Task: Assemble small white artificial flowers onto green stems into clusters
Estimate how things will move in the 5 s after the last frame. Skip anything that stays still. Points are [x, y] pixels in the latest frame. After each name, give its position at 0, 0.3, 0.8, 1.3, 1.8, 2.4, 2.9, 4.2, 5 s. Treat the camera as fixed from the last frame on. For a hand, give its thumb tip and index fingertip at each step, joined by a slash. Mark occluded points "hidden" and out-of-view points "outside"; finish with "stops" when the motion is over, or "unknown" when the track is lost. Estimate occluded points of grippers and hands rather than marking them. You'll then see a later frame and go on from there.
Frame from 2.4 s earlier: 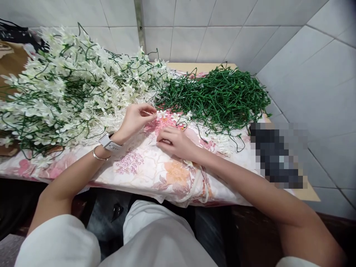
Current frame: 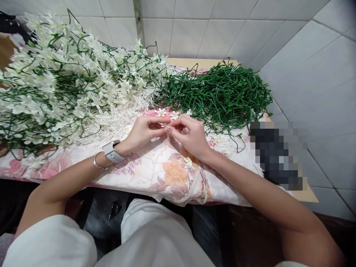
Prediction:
small white flower: [169, 128] [168, 128] [168, 127] [170, 124] [166, 123] [165, 124] [165, 125] [164, 121] [170, 134]
thin green branched stem: hidden hidden hidden hidden hidden hidden [217, 100] [197, 144] [181, 141]
left hand: [171, 131]/[172, 121] [170, 131]/[171, 120] [170, 132]/[173, 122] [171, 121]/[175, 132] [169, 121]/[170, 132] [168, 125]/[163, 137] [170, 125]/[164, 138] [165, 117]/[171, 123] [167, 136]/[161, 142]
right hand: [173, 128]/[172, 131] [174, 127]/[173, 130] [173, 128]/[173, 130] [177, 125]/[178, 120] [171, 134]/[166, 124] [233, 84]/[231, 88] [221, 91]/[222, 92] [181, 125]/[176, 112] [177, 131]/[172, 134]

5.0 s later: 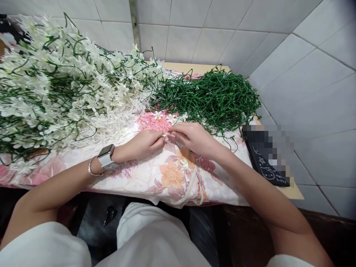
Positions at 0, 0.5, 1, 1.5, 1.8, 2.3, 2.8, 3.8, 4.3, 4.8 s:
small white flower: [166, 136] [165, 138] [165, 137] [154, 138] [146, 139] [146, 139] hidden hidden hidden hidden
thin green branched stem: [177, 143] [173, 142] [170, 142] [167, 142] stops
small white flower: [172, 119] [172, 119] [172, 119] [172, 119] [171, 120] [160, 120] [144, 112] [158, 126] [160, 128] [162, 126]
left hand: [163, 139]/[157, 145] [163, 140]/[160, 141] [163, 140]/[162, 142] [160, 138]/[142, 139] [152, 119]/[141, 127] [163, 122]/[165, 126] [148, 112]/[141, 108] [160, 131]/[164, 124] [163, 134]/[170, 124] [166, 127]/[167, 138]
right hand: [173, 134]/[169, 137] [170, 136]/[168, 139] [168, 136]/[168, 140] [190, 108]/[186, 111] [175, 120]/[170, 120] [165, 124]/[162, 127] [151, 143]/[142, 140] [163, 127]/[160, 130] [161, 128]/[164, 125] [165, 128]/[163, 128]

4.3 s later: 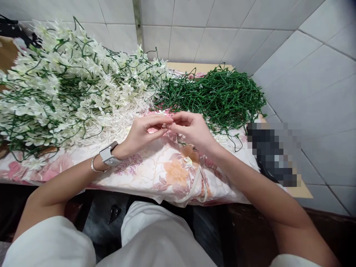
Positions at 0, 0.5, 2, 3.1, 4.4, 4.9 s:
small white flower: hidden hidden [182, 147] [169, 148] [165, 145] hidden
thin green branched stem: [181, 142] [181, 142] [190, 138] [189, 143] [174, 141] hidden
left hand: [168, 131]/[175, 121] [171, 125]/[171, 135] [166, 124]/[161, 134] [167, 128]/[161, 136] [164, 132]/[158, 138] unknown
right hand: [166, 126]/[168, 123] [170, 126]/[167, 125] [177, 122]/[175, 124] [170, 126]/[172, 129] [169, 132]/[168, 135] [191, 110]/[188, 107]

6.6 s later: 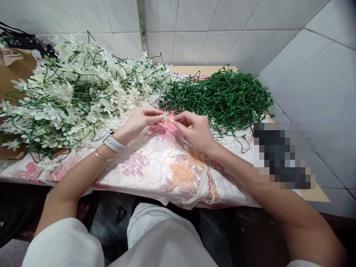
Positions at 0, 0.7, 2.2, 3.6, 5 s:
small white flower: [166, 116] [174, 124] [173, 120] [167, 118] [173, 122]
thin green branched stem: hidden hidden hidden [206, 111] [194, 137]
left hand: [166, 118]/[166, 117] [172, 127]/[174, 125] [174, 121]/[176, 125] [169, 120]/[166, 128] [175, 126]/[170, 135]
right hand: [177, 123]/[174, 124] [180, 125]/[177, 129] [178, 126]/[171, 125] [202, 98]/[197, 104] [177, 123]/[175, 125]

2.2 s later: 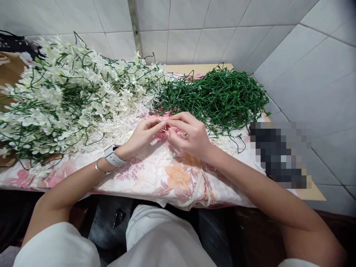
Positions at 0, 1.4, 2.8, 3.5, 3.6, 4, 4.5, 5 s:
small white flower: [166, 122] [160, 120] [166, 124] [167, 131] stops
thin green branched stem: hidden [199, 112] [187, 140] [179, 141] [179, 141] [184, 136] stops
left hand: [167, 123]/[170, 127] [162, 122]/[159, 130] [169, 128]/[164, 137] [166, 132]/[162, 139] [166, 133]/[162, 140] [154, 118]/[146, 128] [145, 123]/[142, 127] [158, 123]/[160, 120]
right hand: [171, 128]/[164, 128] [195, 99]/[191, 104] [171, 125]/[169, 127] [169, 131]/[168, 135] [170, 131]/[167, 134] [177, 116]/[172, 115] [178, 115]/[174, 117] [190, 104]/[190, 104]

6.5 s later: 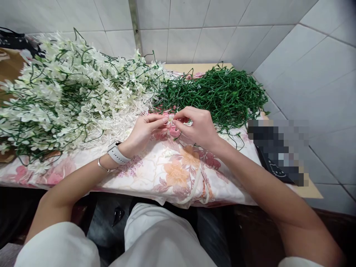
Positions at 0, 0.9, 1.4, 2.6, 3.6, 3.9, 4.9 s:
thin green branched stem: [178, 139] [178, 139] hidden [183, 132] [175, 138] [175, 139] hidden
small white flower: [170, 119] [172, 120] [166, 117] [165, 124] [166, 129] [167, 129] hidden
left hand: [170, 120]/[172, 119] [171, 118]/[177, 126] [171, 120]/[172, 124] [169, 124]/[166, 133] [166, 131]/[166, 136] [165, 131]/[165, 136] unknown
right hand: [175, 120]/[175, 123] [176, 121]/[177, 118] [173, 124]/[171, 115] [175, 120]/[171, 122] [170, 131]/[169, 135] [169, 131]/[170, 137] [186, 128]/[183, 130]

